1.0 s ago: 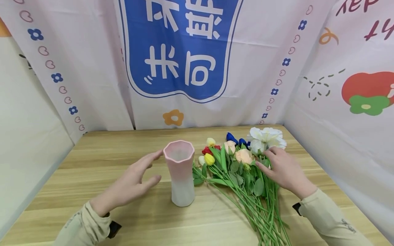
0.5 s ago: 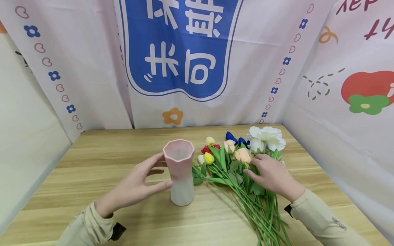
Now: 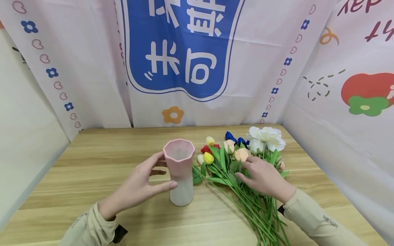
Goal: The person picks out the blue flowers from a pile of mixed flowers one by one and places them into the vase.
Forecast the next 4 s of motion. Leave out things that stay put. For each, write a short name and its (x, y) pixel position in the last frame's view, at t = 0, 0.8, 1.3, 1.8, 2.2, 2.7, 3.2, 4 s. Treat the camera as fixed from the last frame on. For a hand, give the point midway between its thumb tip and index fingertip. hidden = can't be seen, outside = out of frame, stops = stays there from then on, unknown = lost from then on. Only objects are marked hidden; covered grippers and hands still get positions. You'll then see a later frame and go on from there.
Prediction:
pale green rose: (214, 187) (214, 187) (215, 186) (215, 181) (210, 181) (195, 197) stops
right hand: (234, 174) (220, 192) (218, 194) (217, 193) (205, 194) (190, 210) (196, 204) (266, 183)

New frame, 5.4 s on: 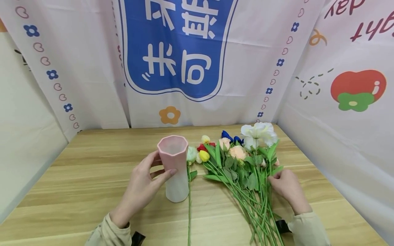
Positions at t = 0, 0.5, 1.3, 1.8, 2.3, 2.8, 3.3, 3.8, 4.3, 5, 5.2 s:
light blue tulip: (270, 167) (279, 162) (280, 156) (273, 153) (257, 155) (228, 161) (199, 175) (192, 193) (191, 190) stops
right hand: (267, 182) (271, 171) (272, 165) (264, 165) (251, 171) (224, 177) (195, 188) (188, 207) stops

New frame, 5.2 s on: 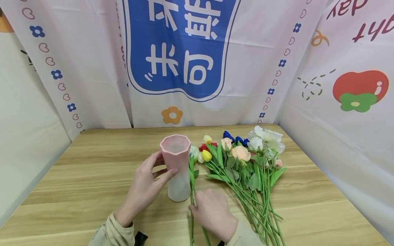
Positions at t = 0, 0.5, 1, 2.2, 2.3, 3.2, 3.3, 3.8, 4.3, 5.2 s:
pale yellow tulip: (222, 167) (222, 167) (222, 167) (224, 169) (224, 169) (224, 168) (224, 168) (224, 168) (225, 169) (211, 175)
right hand: (190, 209) (217, 191) (237, 192) (236, 195) (236, 195) (234, 193) (231, 195) (235, 190) (237, 191) (214, 193)

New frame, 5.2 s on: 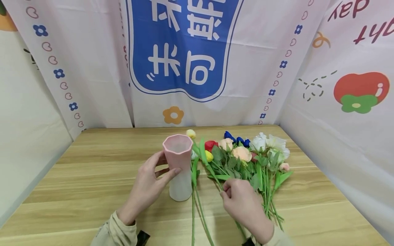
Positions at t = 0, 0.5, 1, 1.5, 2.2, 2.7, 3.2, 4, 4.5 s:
pale yellow tulip: (213, 174) (201, 192) (200, 192) (205, 194) stops
white tulip: (218, 184) (218, 184) (218, 184) (218, 184) (220, 187) (218, 186) (220, 180) (202, 196) (200, 196)
right hand: (216, 193) (203, 208) (200, 209) (219, 193) (224, 200) (226, 197) (219, 192) (197, 204) (198, 208)

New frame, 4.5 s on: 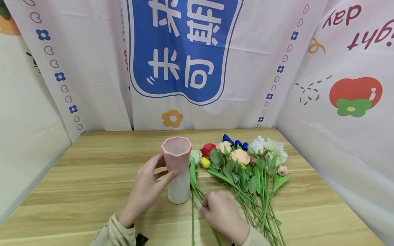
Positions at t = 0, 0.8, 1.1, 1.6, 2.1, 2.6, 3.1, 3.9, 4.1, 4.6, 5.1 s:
light green ruffled flower: hidden hidden hidden hidden hidden (269, 185) (269, 185) (275, 181) (274, 178) (266, 176) (255, 178)
right hand: (196, 210) (194, 211) (195, 209) (198, 204) (229, 195) (265, 189) (263, 193) (272, 188) (267, 184) (260, 178) (249, 181)

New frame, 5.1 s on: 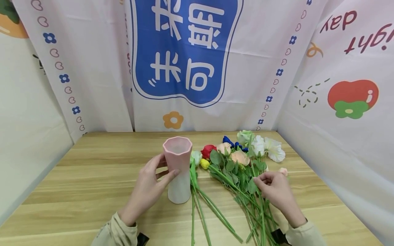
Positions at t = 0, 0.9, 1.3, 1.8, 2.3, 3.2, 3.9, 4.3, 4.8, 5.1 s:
light green ruffled flower: (254, 178) (214, 189) (203, 195) (199, 197) (198, 198) (198, 196) (199, 194) stops
right hand: (248, 181) (209, 194) (197, 198) (198, 198) (192, 205) (195, 201) (199, 200) (196, 202) (226, 183) (243, 185)

